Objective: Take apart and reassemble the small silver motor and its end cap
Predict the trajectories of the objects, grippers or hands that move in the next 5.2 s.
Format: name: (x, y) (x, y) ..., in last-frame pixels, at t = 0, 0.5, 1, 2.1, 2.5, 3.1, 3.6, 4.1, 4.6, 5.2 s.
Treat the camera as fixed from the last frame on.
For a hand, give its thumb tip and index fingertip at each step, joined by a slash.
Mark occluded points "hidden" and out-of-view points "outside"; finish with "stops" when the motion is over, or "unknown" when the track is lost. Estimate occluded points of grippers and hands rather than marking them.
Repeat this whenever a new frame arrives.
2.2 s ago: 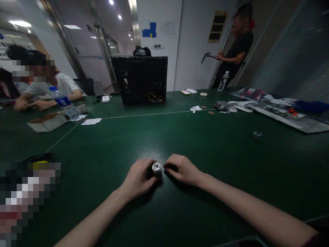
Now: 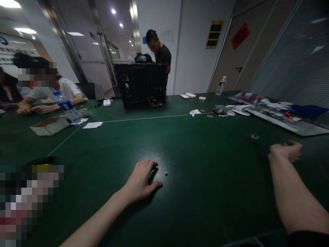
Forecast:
small silver cylindrical motor: (286, 145) (278, 149) stops
tiny metal end cap: (166, 174) (166, 174) (166, 172) (169, 155) (167, 163) stops
right hand: (280, 139)/(290, 136) (236, 124)/(250, 114) (169, 179)/(163, 172) (171, 154)/(169, 156) (167, 159)/(167, 164) (167, 161)/(164, 161) (167, 168)/(166, 162) (168, 160)/(164, 161) (166, 164)/(164, 160) (167, 159)/(165, 162)

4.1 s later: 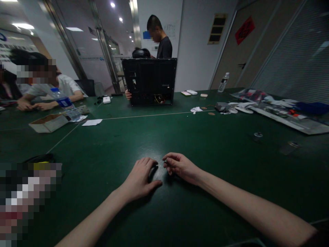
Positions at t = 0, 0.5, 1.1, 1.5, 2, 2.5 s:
right hand: (167, 159)/(164, 160) (166, 163)/(163, 159) (166, 158)/(164, 161) (166, 158)/(166, 162) (166, 162)/(162, 158) (165, 167)/(163, 162)

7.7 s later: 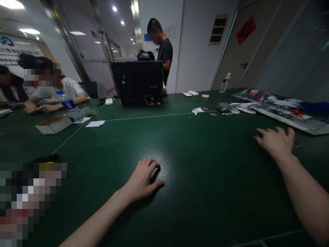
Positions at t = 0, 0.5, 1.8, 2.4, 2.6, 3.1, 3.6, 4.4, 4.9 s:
small silver cylindrical motor: (243, 138) (211, 137) (162, 172) (164, 171) (164, 170) stops
left hand: (164, 183)/(162, 169) (165, 183)/(162, 169) (163, 182)/(162, 166) (163, 180)/(162, 161) (163, 179)/(160, 159) (161, 177)/(163, 166) (160, 175)/(161, 164) (159, 175)/(160, 164) (157, 177)/(160, 165)
right hand: (256, 137)/(259, 131) (214, 141)/(212, 133) (165, 176)/(158, 165) (167, 184)/(158, 160) (167, 181)/(158, 160) stops

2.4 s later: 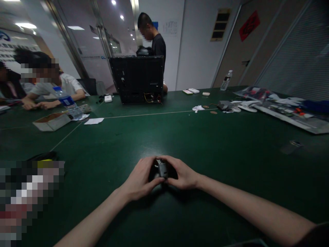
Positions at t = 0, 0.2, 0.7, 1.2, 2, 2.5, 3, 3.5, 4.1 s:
left hand: (162, 179)/(160, 160) (161, 178)/(159, 157) (160, 176)/(161, 164) stops

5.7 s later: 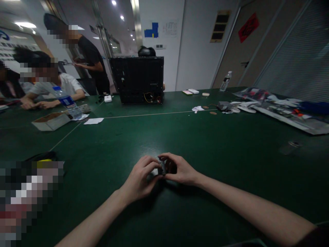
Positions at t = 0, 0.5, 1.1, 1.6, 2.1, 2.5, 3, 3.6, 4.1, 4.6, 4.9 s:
left hand: (158, 175)/(162, 171) (159, 175)/(161, 172) (159, 176)/(160, 174) (158, 173)/(157, 169) (159, 174)/(159, 163) (157, 174)/(160, 163) (157, 173)/(159, 161) (159, 174)/(160, 164) (159, 173)/(160, 164) (160, 171)/(160, 163) (159, 171)/(159, 165)
right hand: (164, 179)/(159, 159) (165, 179)/(158, 159) (164, 182)/(156, 163) (164, 178)/(158, 160) (165, 177)/(159, 158) (165, 176)/(160, 156) (166, 174)/(159, 154) (167, 175)/(159, 156) (166, 175)/(159, 156) (167, 175)/(157, 160) (170, 177)/(156, 166)

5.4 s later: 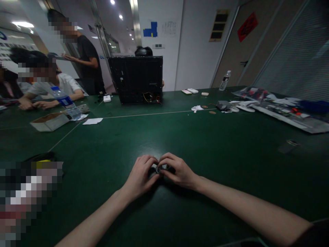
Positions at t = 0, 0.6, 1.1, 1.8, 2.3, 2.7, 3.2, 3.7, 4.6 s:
small silver cylindrical motor: (158, 170) (156, 169) (158, 169) (246, 125) (258, 133) stops
tiny metal end cap: hidden (164, 169) (164, 170) (165, 171) (165, 171) (165, 171) (161, 169) (164, 161) (164, 162)
left hand: (159, 173)/(160, 167) (158, 173)/(158, 166) (162, 178)/(158, 161) (162, 177)/(156, 155) (161, 177)/(156, 157) (161, 177)/(159, 163) stops
right hand: (162, 172)/(159, 169) (166, 172)/(163, 169) (161, 176)/(158, 164) (239, 125)/(244, 123) (251, 128)/(265, 124) (182, 148)/(179, 143) (163, 170)/(161, 169) (166, 160)/(163, 160) (166, 163)/(162, 161)

